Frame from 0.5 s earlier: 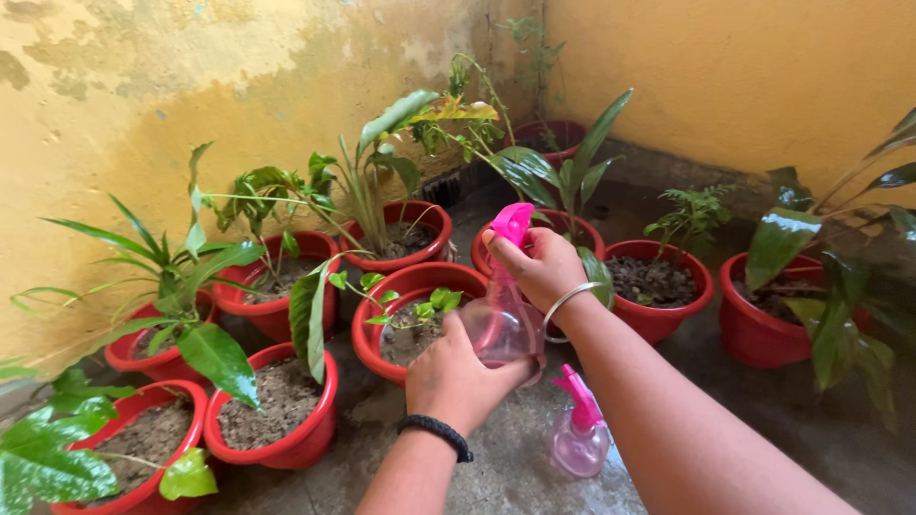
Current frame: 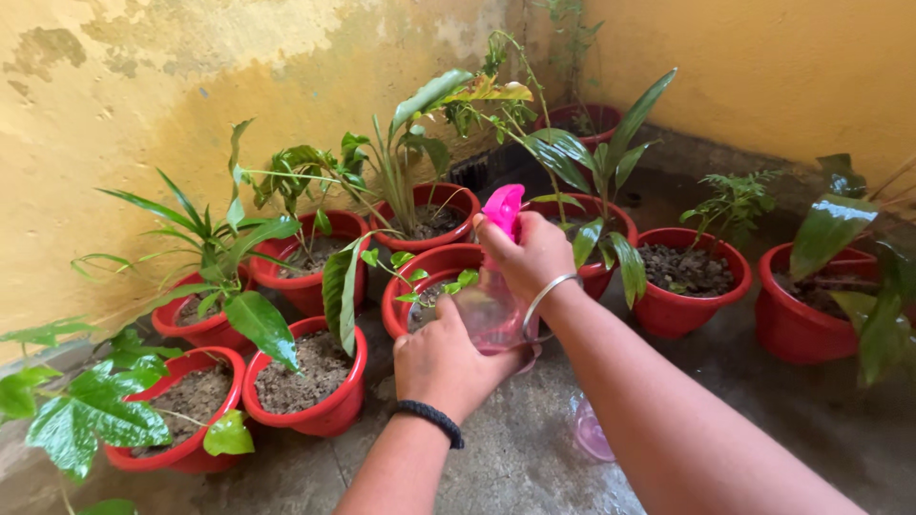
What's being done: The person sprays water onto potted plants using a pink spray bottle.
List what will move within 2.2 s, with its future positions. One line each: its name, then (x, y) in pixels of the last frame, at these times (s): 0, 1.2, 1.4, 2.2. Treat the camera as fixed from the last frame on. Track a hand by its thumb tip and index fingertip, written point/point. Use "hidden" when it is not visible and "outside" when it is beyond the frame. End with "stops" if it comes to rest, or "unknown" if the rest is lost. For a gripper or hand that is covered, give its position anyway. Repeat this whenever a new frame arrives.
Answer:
clear spray bottle with pink trigger: (497, 286) (548, 390) (547, 418) (554, 432)
left hand: (536, 347)/(449, 316) (537, 303)/(557, 330) (543, 336)/(563, 366) (555, 363)/(560, 387)
right hand: (479, 224)/(505, 240) (537, 384)/(532, 308) (559, 404)/(543, 339) (551, 418)/(548, 395)

